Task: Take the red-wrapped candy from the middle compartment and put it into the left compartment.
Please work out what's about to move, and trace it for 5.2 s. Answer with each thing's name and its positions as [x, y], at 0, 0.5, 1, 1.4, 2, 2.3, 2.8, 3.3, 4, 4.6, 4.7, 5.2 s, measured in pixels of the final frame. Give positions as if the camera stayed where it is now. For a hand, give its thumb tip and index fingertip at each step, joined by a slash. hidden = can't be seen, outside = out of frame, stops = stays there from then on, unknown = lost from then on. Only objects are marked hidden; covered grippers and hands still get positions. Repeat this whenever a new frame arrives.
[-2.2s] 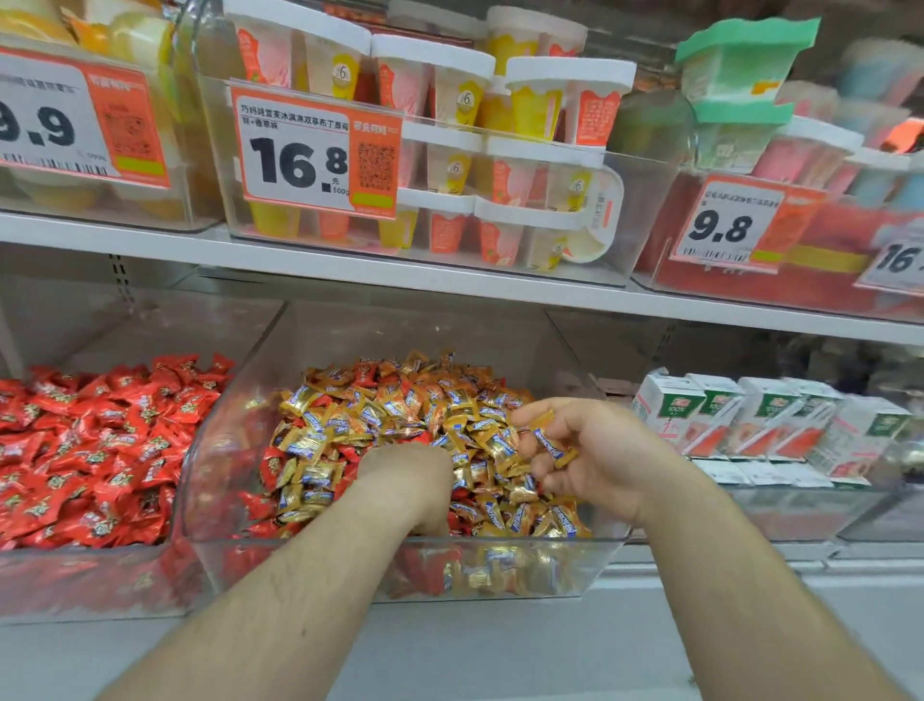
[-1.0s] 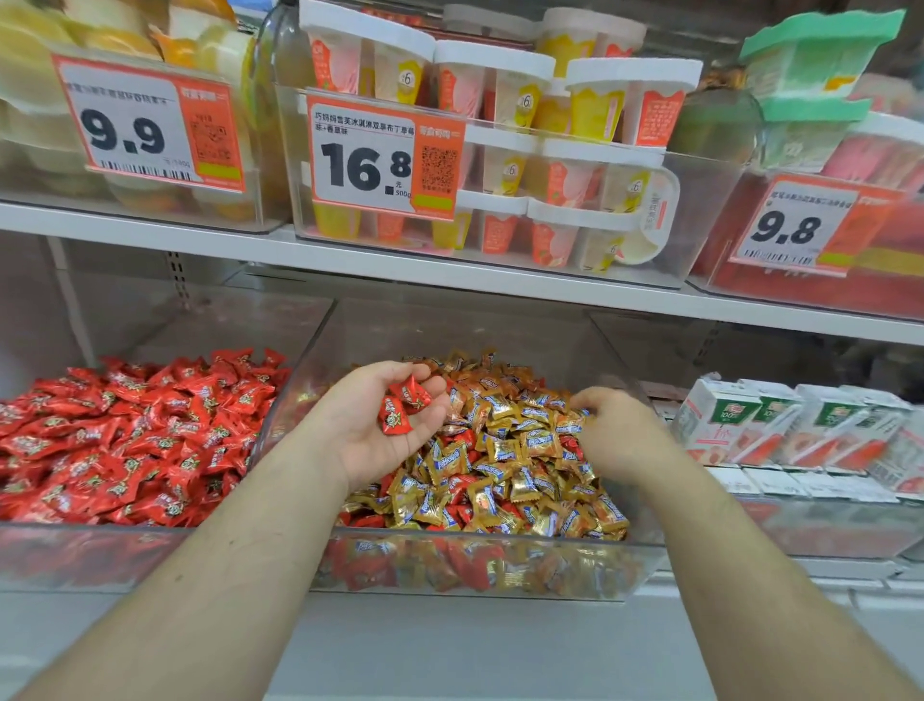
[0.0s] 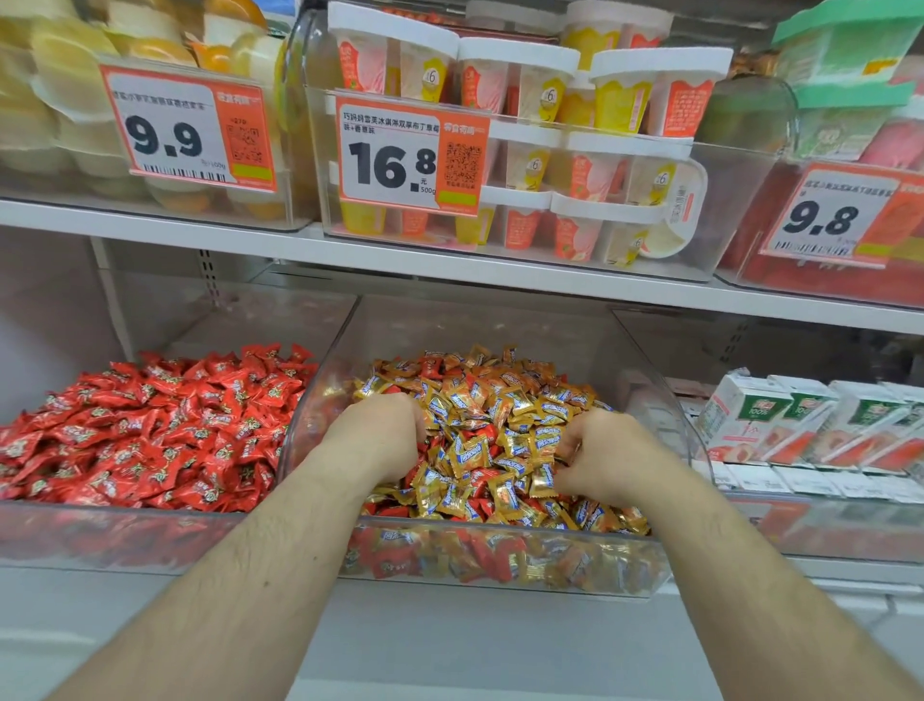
bunch of red-wrapped candies: hidden hidden hidden [412, 452] [229, 379] [155, 398] hidden hidden hidden hidden hidden hidden
bunch of red-wrapped candies: hidden [557, 435] [518, 424] [482, 415] [415, 397] [255, 381] hidden hidden hidden hidden hidden hidden
left hand: [396, 448]/[427, 441] [417, 487]/[415, 455] [425, 505]/[416, 482] [431, 474]/[433, 436] [236, 348]/[256, 347] [140, 380]/[171, 357] [151, 463]/[172, 483] [245, 388]/[265, 352] [307, 431]/[337, 368] [425, 465]/[455, 466] [425, 482]/[453, 483] [426, 557]/[445, 515]
right hand: [564, 480]/[562, 466] [536, 443]/[568, 456] [509, 456]/[471, 423] [524, 483]/[527, 475] [386, 392]/[394, 398] [217, 374]/[226, 356] [207, 495]/[218, 483] [310, 370]/[271, 385] [417, 567]/[436, 523] [571, 483]/[524, 489] [581, 471]/[537, 479] [564, 526]/[591, 514]

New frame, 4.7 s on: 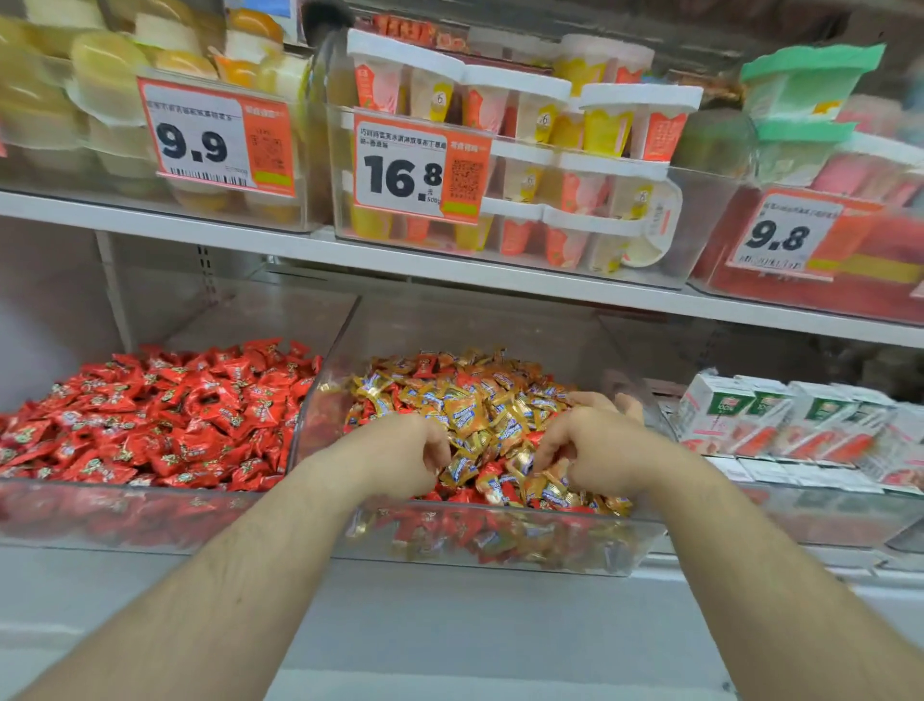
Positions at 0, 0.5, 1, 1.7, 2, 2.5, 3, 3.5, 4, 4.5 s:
bunch of red-wrapped candies: hidden hidden hidden hidden hidden [424, 433] [394, 414] [360, 392] [321, 367] [174, 389]
bunch of red-wrapped candies: hidden hidden [568, 439] [549, 424] [583, 433] [593, 421] [603, 408] [613, 419] [497, 422] [222, 400]
left hand: [422, 469]/[448, 471] [422, 538]/[440, 501] [411, 511]/[436, 483] [463, 456]/[462, 454] [464, 505]/[464, 492] [453, 412]/[457, 423] [412, 439]/[414, 459] [432, 487]/[421, 484] [338, 321]/[358, 350] [202, 414]/[163, 359]
right hand: [566, 460]/[525, 467] [550, 510]/[575, 499] [579, 435]/[560, 429] [543, 472]/[539, 443] [564, 405]/[552, 406] [507, 473]/[510, 445] [588, 365]/[586, 391] [592, 381]/[587, 389] [478, 366]/[445, 397] [194, 324]/[229, 349]

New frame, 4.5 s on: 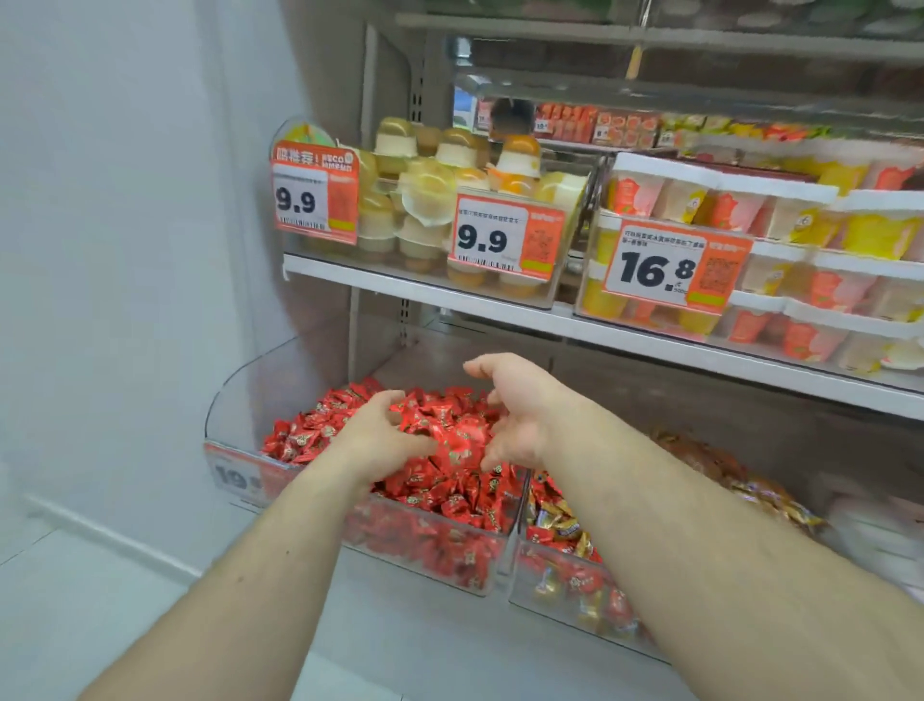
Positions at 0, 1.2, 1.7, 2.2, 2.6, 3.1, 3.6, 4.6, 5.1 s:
bunch of red-wrapped candies: hidden hidden hidden [647, 508] [622, 483] [587, 449] [547, 410] hidden hidden
bunch of red-wrapped candies: hidden hidden hidden [791, 513] [767, 510] [733, 505] [692, 499] hidden hidden
left hand: [436, 449]/[405, 396] [589, 597]/[580, 564] [617, 546]/[647, 549] [634, 500]/[625, 505] [625, 525]/[639, 559] [642, 581]/[631, 576] [544, 377]/[547, 407] [549, 466]/[543, 416] [529, 464]/[546, 407]
right hand: [459, 377]/[467, 398] [824, 584]/[787, 552] [804, 534]/[774, 521] [781, 515]/[787, 525] [690, 562]/[684, 565] [686, 591]/[671, 589] [663, 466]/[660, 477] [577, 522]/[543, 548] [653, 565]/[643, 573]

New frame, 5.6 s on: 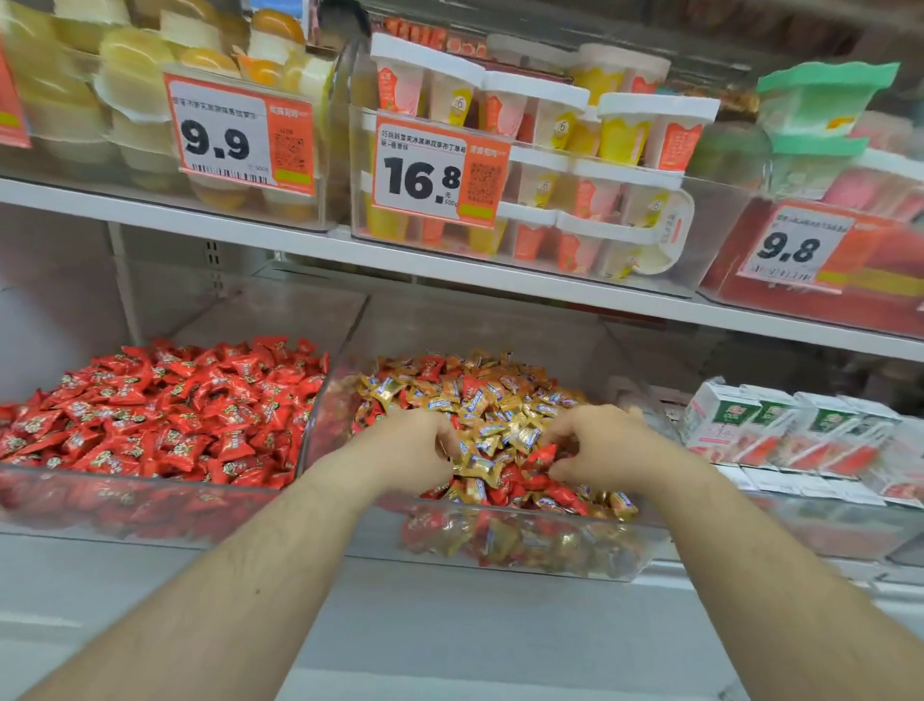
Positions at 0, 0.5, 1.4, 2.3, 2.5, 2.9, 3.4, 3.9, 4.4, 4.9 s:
bunch of red-wrapped candies: hidden hidden hidden hidden hidden hidden [402, 389] [184, 351] hidden hidden
bunch of red-wrapped candies: hidden hidden [609, 450] [572, 428] [522, 449] [509, 450] [503, 415] [255, 342] hidden hidden
left hand: [442, 461]/[458, 459] [391, 510]/[395, 490] [381, 463]/[405, 467] [410, 437]/[399, 467] [454, 465]/[408, 472] [420, 492]/[431, 459] [439, 430]/[406, 420] [215, 380]/[198, 367] [277, 375]/[297, 338] [402, 485]/[409, 490]
right hand: [546, 469]/[543, 456] [571, 437]/[551, 425] [580, 424]/[560, 423] [528, 425]/[560, 441] [489, 468]/[494, 458] [502, 470]/[503, 472] [490, 400]/[500, 414] [253, 328]/[260, 345] [336, 326]/[331, 331] [543, 455]/[543, 467]

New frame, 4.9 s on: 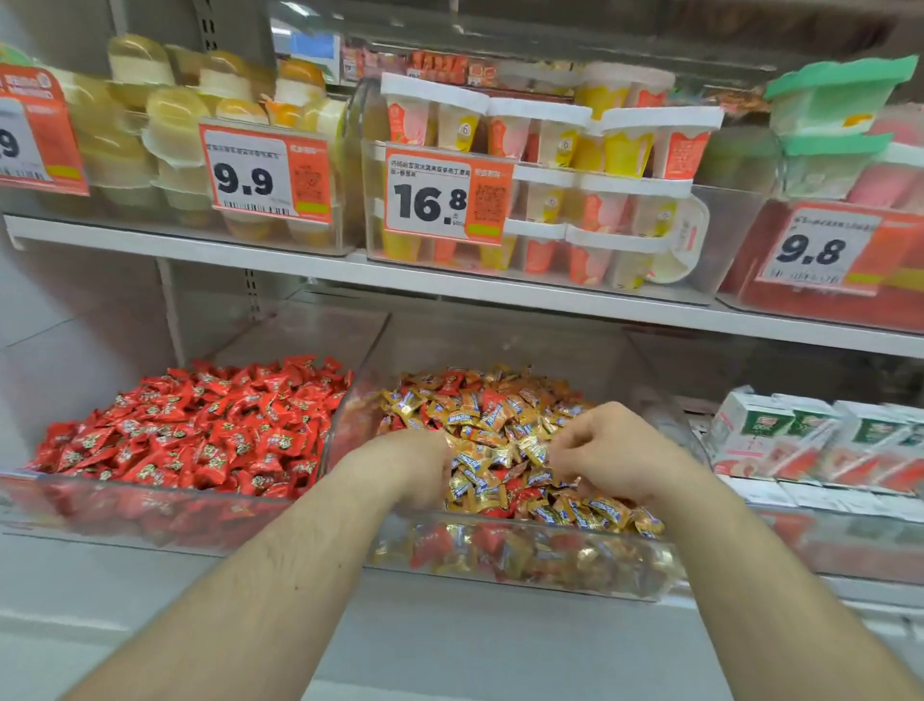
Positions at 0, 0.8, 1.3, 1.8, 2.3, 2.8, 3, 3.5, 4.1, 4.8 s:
bunch of red-wrapped candies: hidden hidden hidden [434, 455] [438, 439] [450, 448] [454, 451] [251, 391] hidden hidden
bunch of red-wrapped candies: hidden [608, 443] [577, 455] [550, 465] [582, 424] [546, 448] [533, 456] [352, 384] hidden hidden
left hand: [421, 499]/[428, 504] [476, 477]/[483, 489] [462, 529]/[466, 517] [434, 485]/[451, 473] [473, 418]/[478, 416] [456, 543]/[464, 529] [484, 483]/[472, 473] [249, 374]/[283, 344] [315, 381]/[315, 356] [348, 411]/[357, 354]
right hand: [560, 469]/[559, 480] [617, 448]/[609, 461] [530, 484]/[494, 477] [542, 471]/[560, 470] [557, 384]/[559, 418] [552, 499]/[555, 501] [538, 448]/[544, 459] [367, 371]/[338, 354] [410, 388]/[378, 395] [454, 482]/[463, 471]

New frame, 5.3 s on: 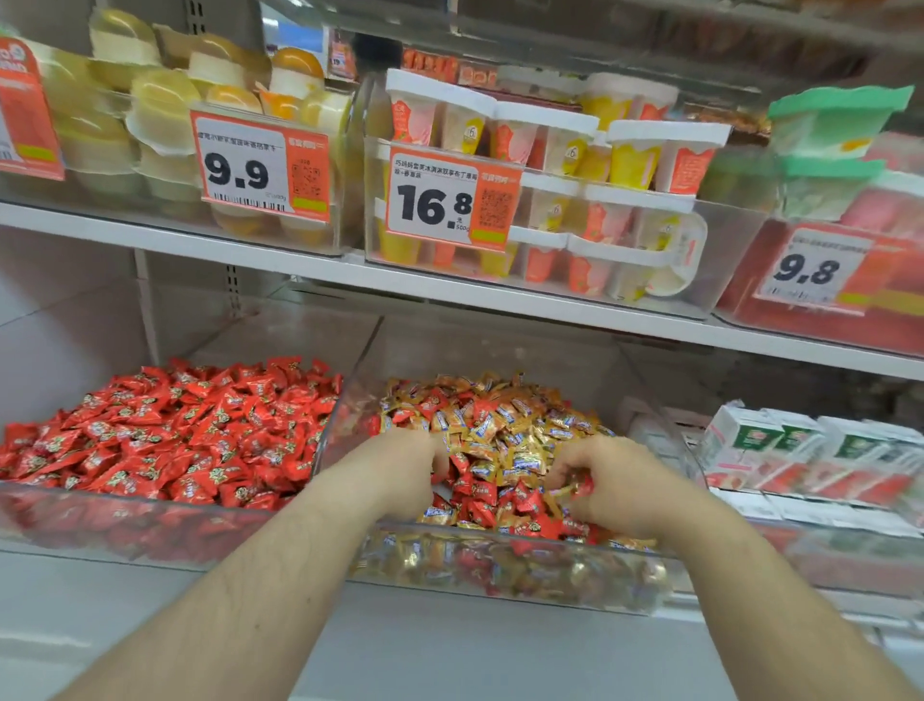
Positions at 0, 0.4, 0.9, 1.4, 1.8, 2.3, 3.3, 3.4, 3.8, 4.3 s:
bunch of red-wrapped candies: hidden hidden hidden hidden hidden hidden [463, 440] [473, 411] [256, 389] hidden
bunch of red-wrapped candies: hidden hidden hidden hidden hidden [569, 442] [597, 448] [594, 437] [417, 425] hidden
left hand: [409, 480]/[441, 475] [394, 499]/[408, 495] [515, 478]/[520, 468] [473, 439]/[466, 447] [492, 514]/[497, 480] [475, 442]/[454, 460] [491, 452]/[471, 444] [493, 415]/[476, 418] [259, 400]/[256, 379] [184, 431]/[217, 405]
right hand: [565, 497]/[547, 490] [606, 485]/[595, 476] [597, 467]/[603, 469] [561, 432]/[583, 447] [531, 480]/[553, 476] [536, 446]/[535, 449] [584, 426]/[560, 423] [574, 419]/[552, 406] [375, 394]/[377, 398] [233, 369]/[244, 355]

